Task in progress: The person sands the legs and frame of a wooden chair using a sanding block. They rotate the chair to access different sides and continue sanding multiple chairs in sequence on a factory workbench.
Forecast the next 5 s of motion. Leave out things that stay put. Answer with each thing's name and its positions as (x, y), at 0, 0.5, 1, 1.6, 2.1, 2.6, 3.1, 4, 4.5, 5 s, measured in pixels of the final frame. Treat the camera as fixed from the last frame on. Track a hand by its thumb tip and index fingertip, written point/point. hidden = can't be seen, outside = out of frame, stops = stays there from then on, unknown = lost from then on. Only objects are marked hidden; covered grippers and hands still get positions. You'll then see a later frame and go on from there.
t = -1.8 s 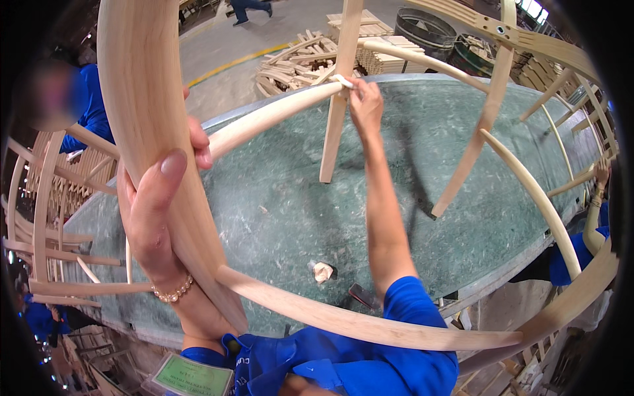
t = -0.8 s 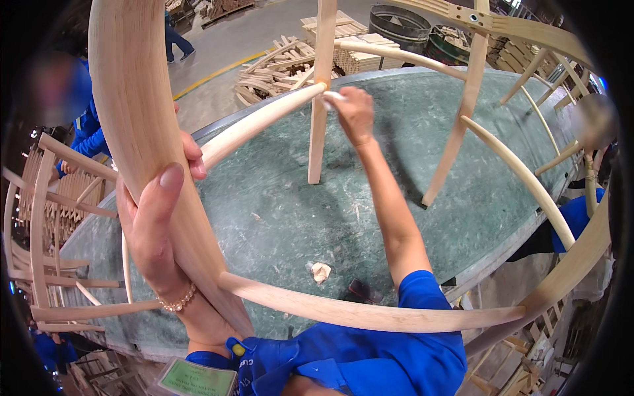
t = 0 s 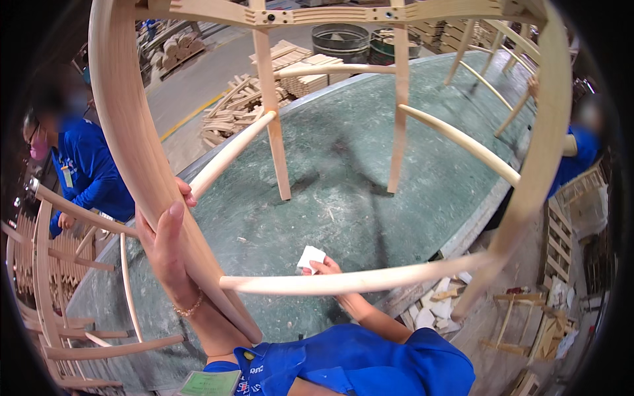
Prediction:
wooden chair frame: (332, 139) (379, 167) (391, 151) (362, 173) (249, 188) (246, 179) (246, 182) (264, 161) (262, 161) (274, 156)
white folded sanding pad: (311, 258) (317, 290) (459, 332) (479, 311) (420, 278) (287, 207) (289, 225) (306, 207) (274, 202) (291, 209)
left hand: (175, 200)/(171, 178) (275, 295)/(232, 255) (397, 388)/(408, 368) (203, 19)/(217, 28) (257, 50)/(226, 65) (315, 51)/(239, 64) (286, 27)/(216, 70) (286, 8)/(235, 29) (367, 15)/outside (396, 19)/outside
right hand: (311, 258)/(307, 255) (314, 305)/(312, 296) (446, 338)/(451, 322) (471, 310)/(476, 299) (408, 288)/(420, 277) (285, 223)/(284, 204) (295, 245)/(289, 214) (302, 217)/(295, 211) (281, 218)/(277, 195) (299, 213)/(291, 212)

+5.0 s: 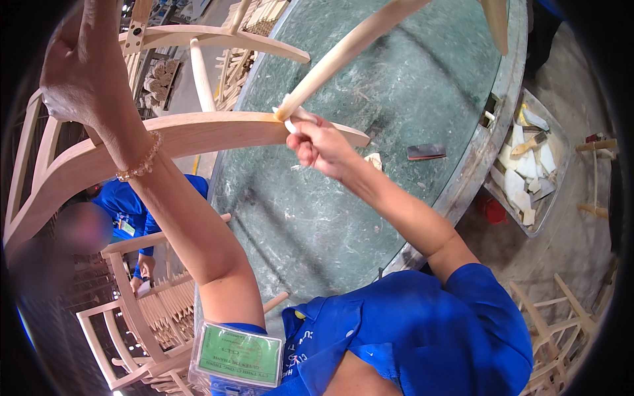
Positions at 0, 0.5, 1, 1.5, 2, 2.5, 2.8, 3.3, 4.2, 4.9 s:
wooden chair frame: (198, 84) (205, 51) (189, 28) (169, 8) outside outside (386, 31) (386, 31) hidden hidden
white folded sanding pad: (294, 119) (277, 122) (336, 120) (520, 77) (497, 111) (471, 176) (430, 205) (447, 199) hidden hidden
right hand: (297, 117)/(292, 121) (291, 131)/(271, 104) (342, 138)/(319, 99) (527, 86)/(520, 54) (499, 120)/(494, 107) (468, 185)/(466, 182) (430, 215)/(431, 210) (440, 165)/(437, 142) (390, 224)/(366, 222) (369, 266)/(347, 272)

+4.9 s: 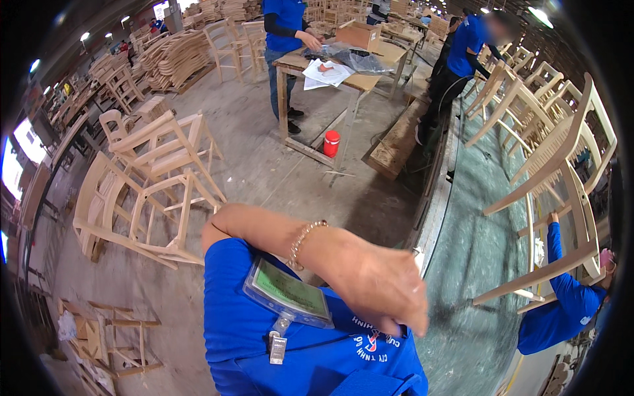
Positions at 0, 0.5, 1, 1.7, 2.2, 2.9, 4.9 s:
left hand: (400, 332)/(405, 320) outside outside outside outside outside unknown
right hand: (397, 345)/(415, 337) (396, 342)/(412, 335) (395, 307)/(410, 297) (422, 322)/(437, 315) (409, 328)/(424, 320) (400, 344)/(414, 337) (382, 370)/(394, 366)

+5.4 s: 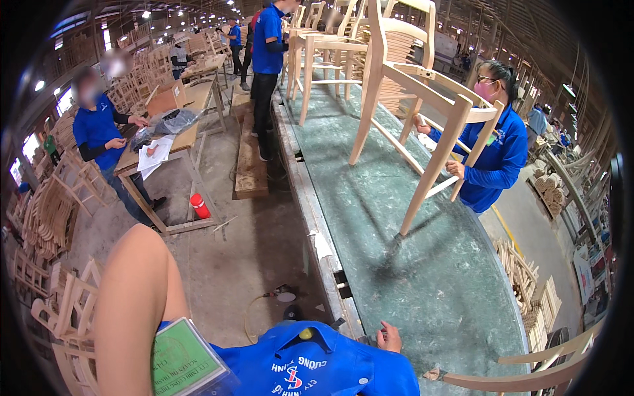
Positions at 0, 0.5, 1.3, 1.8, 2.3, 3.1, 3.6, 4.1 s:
right hand: (377, 331)/(382, 321) (378, 332)/(382, 321) (377, 324)/(380, 313) (379, 329)/(382, 319) (375, 331)/(380, 321) (378, 335)/(383, 326) (401, 356)/(408, 348) (410, 395)/(413, 392)

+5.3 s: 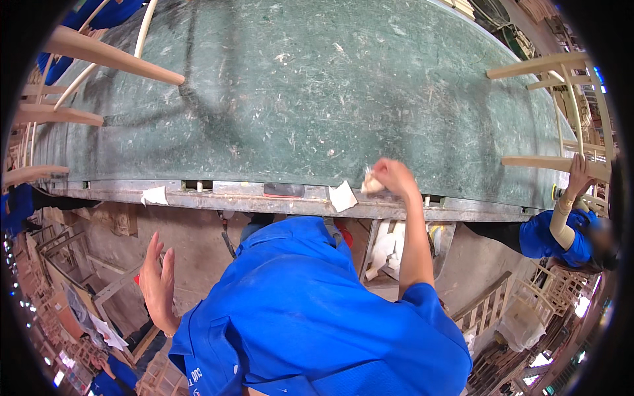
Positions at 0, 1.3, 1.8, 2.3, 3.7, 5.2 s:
wooden chair frame: (84, 59) (84, 59) (84, 59) (84, 59) (84, 59) outside
dark sanding block: (284, 189) (276, 188) (266, 179) (255, 197) (190, 112) (430, 79)
left hand: (169, 249)/(155, 231) (176, 249)/(158, 233) (210, 217)/(199, 200) (240, 199)/(243, 193) unknown
right hand: (375, 166)/(375, 164) (289, 195)/(281, 181) (278, 178)/(274, 177) (265, 201)/(258, 202) (195, 120)/(196, 116) (438, 99)/(439, 83)

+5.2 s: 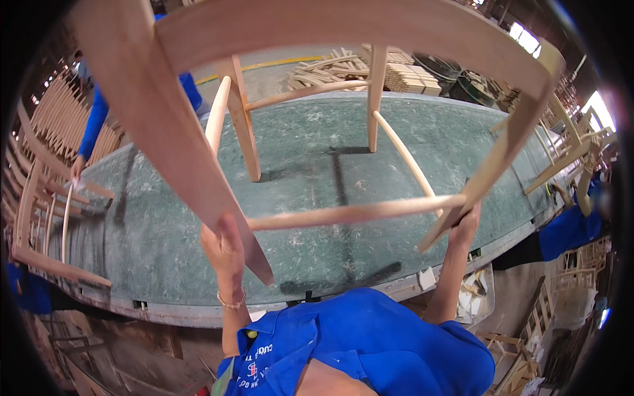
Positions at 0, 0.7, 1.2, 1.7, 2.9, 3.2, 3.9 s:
wooden chair frame: (317, 109) (320, 44) (319, 43) (301, 49) (287, 51) (287, 50) (315, 40)
dark sanding block: (468, 186) (485, 109) (457, 57) hidden hidden hidden (461, 68)
left hand: (220, 217)/(222, 209) (237, 73)/(225, 84) (231, 33)/(233, 52) (210, 36)/(217, 51) (214, 32)/(218, 39) (215, 32)/(219, 40) (207, 59)/(215, 62)
right hand: (474, 196)/(470, 185) (480, 117)/(482, 108) (454, 59)/(453, 52) (407, 23)/(406, 15) (385, 9)/(383, 2) (389, 11)/(388, 3) (466, 75)/(460, 67)

